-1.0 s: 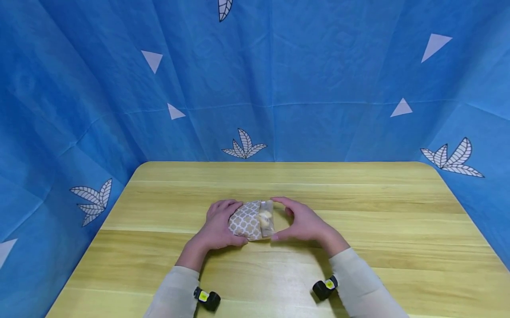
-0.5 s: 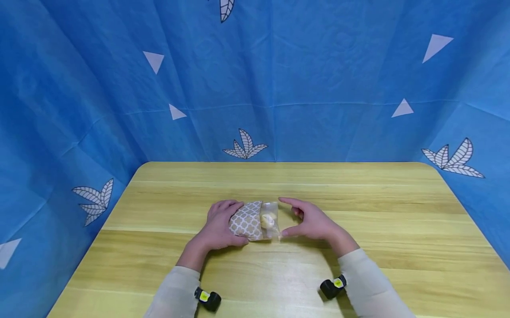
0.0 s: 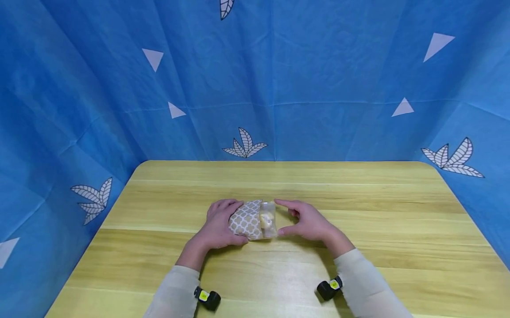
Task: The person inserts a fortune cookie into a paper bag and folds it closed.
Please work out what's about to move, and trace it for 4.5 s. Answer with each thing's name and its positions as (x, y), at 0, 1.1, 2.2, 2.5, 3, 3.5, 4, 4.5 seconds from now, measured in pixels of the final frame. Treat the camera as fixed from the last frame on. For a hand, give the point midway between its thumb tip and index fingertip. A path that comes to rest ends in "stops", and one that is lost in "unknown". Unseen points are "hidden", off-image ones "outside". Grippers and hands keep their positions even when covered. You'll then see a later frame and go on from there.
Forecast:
patterned paper bag: (243, 220) (243, 220) (244, 221) (244, 220) (245, 220) (247, 220) (247, 230) (249, 235)
left hand: (248, 219) (248, 219) (248, 219) (248, 219) (249, 219) (251, 219) (248, 214) (239, 208)
right hand: (276, 215) (268, 216) (271, 220) (269, 219) (265, 218) (267, 219) (281, 211) (280, 213)

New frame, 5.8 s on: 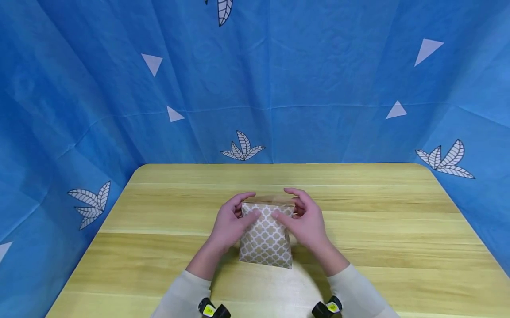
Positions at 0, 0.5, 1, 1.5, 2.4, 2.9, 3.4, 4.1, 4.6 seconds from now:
left hand: (259, 202) (262, 202) (264, 200) (266, 204) (268, 208) (267, 207) (265, 208) stops
right hand: (279, 200) (283, 200) (281, 200) (279, 208) (278, 214) (278, 209) (277, 212) (281, 211) (286, 210)

